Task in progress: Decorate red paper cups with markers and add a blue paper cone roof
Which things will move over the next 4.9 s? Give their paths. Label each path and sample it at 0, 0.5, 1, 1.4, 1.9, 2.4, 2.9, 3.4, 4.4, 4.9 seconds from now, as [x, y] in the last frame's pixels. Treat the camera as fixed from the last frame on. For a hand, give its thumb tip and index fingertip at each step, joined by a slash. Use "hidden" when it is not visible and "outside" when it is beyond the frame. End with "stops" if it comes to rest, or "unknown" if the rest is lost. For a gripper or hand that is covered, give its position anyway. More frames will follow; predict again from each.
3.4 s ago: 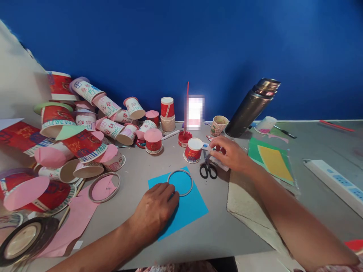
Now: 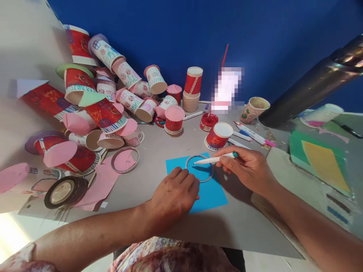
thin metal ring: [200, 168] [200, 169] [199, 169] [199, 168] [199, 170] [200, 169] [199, 169] [200, 169] [163, 146] [161, 143]
white marker with green end: [216, 159] [207, 160] [209, 158] [215, 161] [206, 166] [200, 161] [209, 158] [238, 160] [245, 176] [248, 184]
left hand: [199, 193]/[195, 186] [197, 190]/[193, 190] [195, 190]/[192, 190] [196, 189]/[192, 192] [196, 189]/[191, 193] [195, 189]/[189, 194] [195, 189]/[189, 194] [193, 182]/[192, 186] [185, 176]/[176, 162] [180, 165]/[178, 151]
right hand: [219, 157]/[214, 157] [210, 161]/[205, 161] [210, 160]/[206, 160] [211, 161]/[214, 162] [200, 158]/[210, 168] [196, 150]/[205, 159] [210, 157]/[207, 157] [239, 153]/[237, 159] [230, 161]/[241, 168] [228, 158]/[237, 161]

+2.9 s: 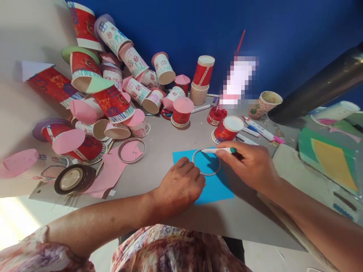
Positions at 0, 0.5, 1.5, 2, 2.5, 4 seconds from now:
blue paper sheet: [209, 181] [209, 181] [209, 181] [208, 175] [211, 172] [209, 165]
thin metal ring: [206, 162] [208, 161] [172, 138] [170, 133] stops
white marker with green end: [218, 150] [251, 153] [253, 170] [256, 178] stops
black-handled scissors: [238, 150] [238, 150] [238, 150] [235, 149] [239, 150] [248, 160]
left hand: [201, 181]/[195, 185] [199, 174]/[198, 178] [191, 168]/[182, 154] [187, 157]/[185, 143] [195, 158]/[187, 154] [188, 145]/[185, 139]
right hand: [219, 150]/[215, 150] [252, 146]/[248, 152] [238, 154]/[248, 163] [234, 152]/[243, 155] [243, 154]/[246, 156] [255, 162]/[244, 174]

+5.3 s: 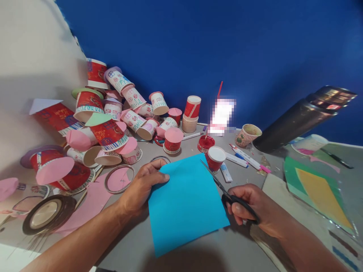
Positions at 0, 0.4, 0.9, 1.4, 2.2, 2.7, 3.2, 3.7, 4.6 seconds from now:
blue paper sheet: [186, 202] [180, 204] [179, 205] [181, 211] [178, 206] [185, 179] [179, 194] [175, 191] [176, 193]
black-handled scissors: [228, 196] [228, 197] [230, 200] [230, 200] [232, 200] [232, 190] [231, 194] [231, 194] [232, 197]
left hand: [175, 178]/[169, 174] [171, 176]/[168, 171] [172, 177]/[166, 172] [174, 181]/[166, 175] [172, 172]/[167, 162] [179, 172]/[180, 163] [175, 172]/[174, 168] [174, 170]/[171, 170] [176, 177]/[174, 169]
right hand: [231, 207]/[231, 216] [231, 209]/[234, 218] [235, 217]/[236, 220] [235, 215]/[235, 220] [236, 215]/[239, 220] [236, 202]/[236, 211] [235, 207]/[234, 214] [236, 208]/[237, 215] [239, 213]/[238, 218]

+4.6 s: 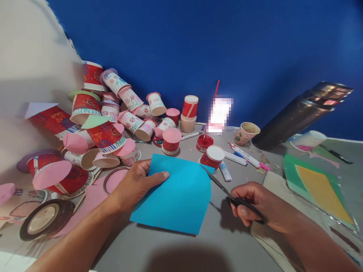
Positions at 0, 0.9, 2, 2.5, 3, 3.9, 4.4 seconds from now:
blue paper sheet: [175, 194] [171, 206] [169, 217] [170, 218] [170, 218] [170, 224] [169, 228]
black-handled scissors: [231, 196] [232, 201] [233, 206] [233, 207] [233, 208] [234, 210] [234, 213]
left hand: [174, 177]/[172, 169] [172, 176]/[168, 174] [172, 182]/[168, 178] [174, 181]/[171, 180] [173, 183]/[170, 180] [172, 186]/[170, 185] [175, 188]/[176, 185]
right hand: [238, 212]/[238, 217] [237, 217]/[245, 220] [237, 221]/[246, 225] [238, 227]/[245, 226] [234, 223]/[246, 227] [236, 229]/[250, 229] [239, 230]/[250, 231]

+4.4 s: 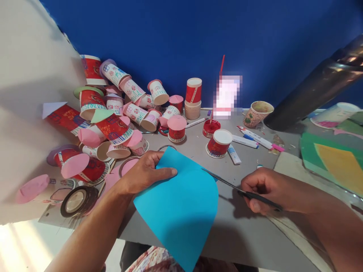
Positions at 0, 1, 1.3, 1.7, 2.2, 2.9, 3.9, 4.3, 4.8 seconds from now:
blue paper sheet: [179, 206] [176, 210] [176, 212] [175, 213] [185, 163] [179, 145] [170, 146] [174, 149] [174, 149]
black-handled scissors: [242, 192] [244, 196] [244, 197] [244, 199] [242, 178] [239, 169] [220, 176] stops
left hand: [181, 171]/[183, 169] [183, 176]/[185, 173] [184, 177]/[186, 176] [184, 180]/[186, 179] [175, 153]/[176, 156] [156, 172]/[186, 168] [189, 152]/[195, 158] [192, 156]/[202, 163] [193, 156]/[202, 163]
right hand: [246, 206]/[258, 208] [244, 212]/[262, 213] [244, 215]/[264, 214] [244, 216]/[267, 213] [248, 191]/[248, 195] [251, 179]/[241, 189] [224, 184]/[223, 199] [225, 183]/[225, 199] [225, 183]/[226, 198]

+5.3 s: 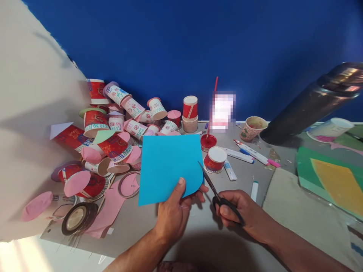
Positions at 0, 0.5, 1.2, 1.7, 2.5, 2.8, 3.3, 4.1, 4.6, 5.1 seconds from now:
blue paper sheet: [170, 168] [170, 167] [169, 164] [172, 163] [173, 162] [173, 163] [173, 161] [175, 163] [176, 162] [178, 161]
black-handled scissors: [217, 196] [217, 196] [218, 198] [220, 198] [221, 198] [221, 198] [223, 199] [224, 200] stops
left hand: [186, 176]/[197, 182] [188, 176]/[195, 181] [184, 175]/[193, 181] [187, 177]/[196, 184] [187, 178]/[194, 185] [189, 179]/[196, 187] [185, 177]/[193, 180] [184, 178]/[195, 181] [184, 179]/[192, 180] [182, 176]/[187, 172]
right hand: [218, 206]/[220, 217] [218, 206]/[223, 218] [218, 209]/[224, 218] [219, 210]/[225, 218] [220, 213]/[225, 218] [221, 213]/[226, 217] [223, 212]/[228, 218] [225, 217]/[230, 219] [226, 216]/[231, 220] [226, 216]/[232, 221]

